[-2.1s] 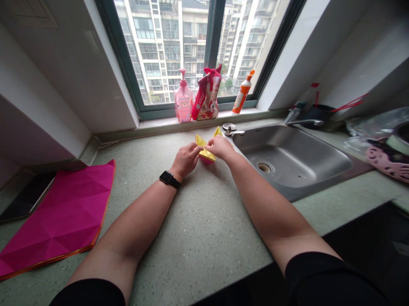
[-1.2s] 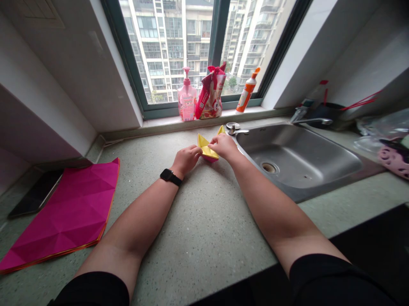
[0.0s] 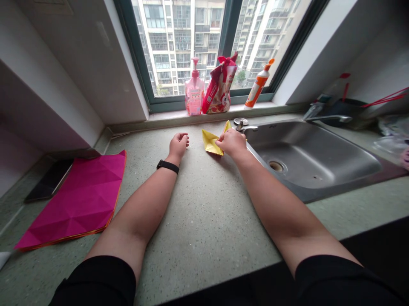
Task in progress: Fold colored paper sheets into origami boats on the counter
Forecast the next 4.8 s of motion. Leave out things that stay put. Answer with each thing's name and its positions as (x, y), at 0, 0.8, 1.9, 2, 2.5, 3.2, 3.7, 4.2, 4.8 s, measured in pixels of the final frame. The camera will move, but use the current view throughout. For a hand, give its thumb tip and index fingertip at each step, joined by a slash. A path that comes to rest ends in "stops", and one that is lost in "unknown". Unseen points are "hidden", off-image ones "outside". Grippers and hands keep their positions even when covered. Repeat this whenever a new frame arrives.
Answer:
magenta paper sheet: (83, 196) (83, 196) (83, 196) (83, 196) (83, 196) (77, 195) (87, 182) (156, 172) (176, 177)
left hand: (187, 136)/(188, 136) (167, 131)/(167, 131) (168, 128)/(168, 129) (167, 125)/(167, 127) (110, 167)/(108, 166) (105, 223)/(99, 228) (73, 191)/(76, 194) (178, 204)/(177, 207) (191, 221)/(201, 204)
right hand: (217, 142)/(219, 143) (202, 138)/(196, 134) (160, 159)/(151, 162) (168, 151)/(161, 156) (161, 159)/(158, 165) (156, 165)/(155, 171) (155, 167)/(153, 171) (167, 154)/(170, 154) (190, 158)/(192, 156)

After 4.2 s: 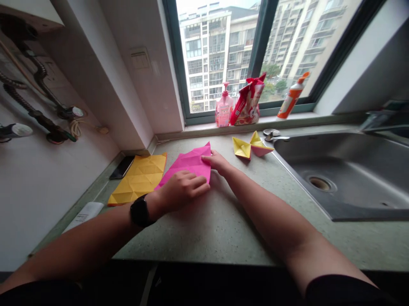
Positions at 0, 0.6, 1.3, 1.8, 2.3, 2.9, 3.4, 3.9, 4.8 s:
magenta paper sheet: (189, 167) (203, 175) (199, 180) (200, 179) (199, 177) (199, 174) (203, 178) stops
left hand: (205, 189)/(203, 193) (214, 213)/(224, 201) (216, 225)/(228, 210) (215, 225)/(227, 211) (213, 219)/(226, 208) (213, 210)/(223, 203) (208, 186)/(212, 176) (218, 227)/(230, 209) (188, 211)/(197, 200)
right hand: (198, 156)/(200, 157) (216, 162)/(218, 161) (188, 179)/(183, 168) (187, 156)/(191, 147) (201, 178)/(199, 168) (206, 156)/(202, 151) (200, 165)/(195, 162) (200, 163)/(196, 160) (203, 162)/(201, 160)

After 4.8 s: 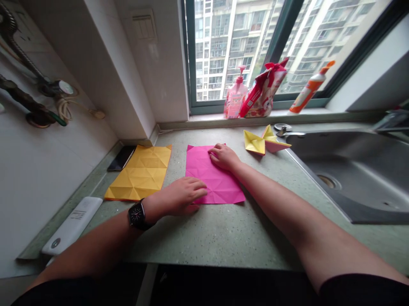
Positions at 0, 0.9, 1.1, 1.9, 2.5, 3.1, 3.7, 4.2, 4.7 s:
magenta paper sheet: (212, 174) (210, 169) (207, 164) (208, 178) (206, 181) (208, 175) (206, 172) (203, 171) (203, 170)
left hand: (199, 209)/(208, 197) (185, 179)/(186, 179) (180, 175)/(182, 174) (178, 169)/(177, 169) (179, 171)/(181, 168) (193, 192)/(204, 191) (188, 189)/(204, 192) (199, 199)/(208, 192) (199, 201)/(207, 193)
right hand: (210, 155)/(207, 154) (211, 157)/(207, 161) (211, 146)/(205, 159) (229, 169)/(223, 171) (230, 162)/(226, 167) (224, 157)/(221, 162) (220, 155)/(215, 153) (210, 186)/(205, 183) (210, 188)/(205, 181)

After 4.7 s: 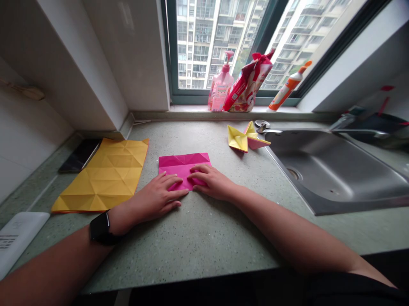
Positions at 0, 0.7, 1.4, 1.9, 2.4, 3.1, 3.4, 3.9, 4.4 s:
left hand: (180, 204)/(189, 194) (162, 207)/(158, 204) (180, 206)/(188, 193) (180, 204)/(188, 195) (170, 199)/(170, 202) (163, 189)/(161, 192) (169, 198)/(173, 195) (170, 195)/(177, 195) (167, 189)/(176, 188)
right hand: (192, 188)/(187, 181) (193, 188)/(187, 181) (191, 187)/(186, 180) (193, 190)/(188, 175) (209, 188)/(201, 167) (214, 173)/(208, 156) (210, 167)/(205, 157) (210, 166)/(206, 155) (212, 165)/(208, 151)

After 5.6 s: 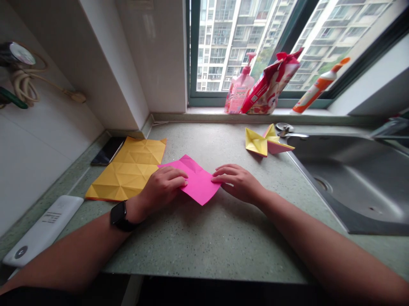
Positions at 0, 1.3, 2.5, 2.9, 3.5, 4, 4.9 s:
magenta paper sheet: (195, 179) (205, 172) stops
left hand: (183, 181)/(185, 186) (189, 189)/(198, 180) (193, 202)/(202, 193) (192, 200)/(199, 194) (194, 199)/(199, 194) (200, 201)/(207, 189) (193, 199)/(197, 192)
right hand: (217, 183)/(210, 184) (219, 176)/(218, 173) (208, 195)/(201, 189) (213, 196)/(204, 189) (227, 174)/(225, 178) (216, 186)/(211, 186) (215, 191)/(208, 188)

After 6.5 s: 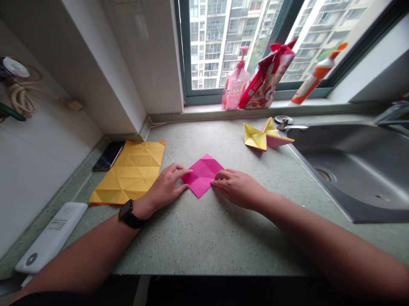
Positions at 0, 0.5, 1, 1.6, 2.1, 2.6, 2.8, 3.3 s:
magenta paper sheet: (203, 175) (189, 162) (195, 169) (197, 171) stops
left hand: (188, 184)/(192, 174) (173, 169)/(179, 165) (195, 191)/(200, 190) (196, 195)/(199, 199) (194, 196)/(199, 198) (197, 200)/(202, 203) (197, 198)/(204, 196) (199, 196)/(209, 193)
right hand: (216, 186)/(213, 189) (222, 178)/(210, 177) (213, 185)/(210, 188) (220, 179)/(214, 178) (224, 177)/(219, 177) (220, 175)/(215, 172) (219, 174)/(216, 177) (216, 173)/(212, 175)

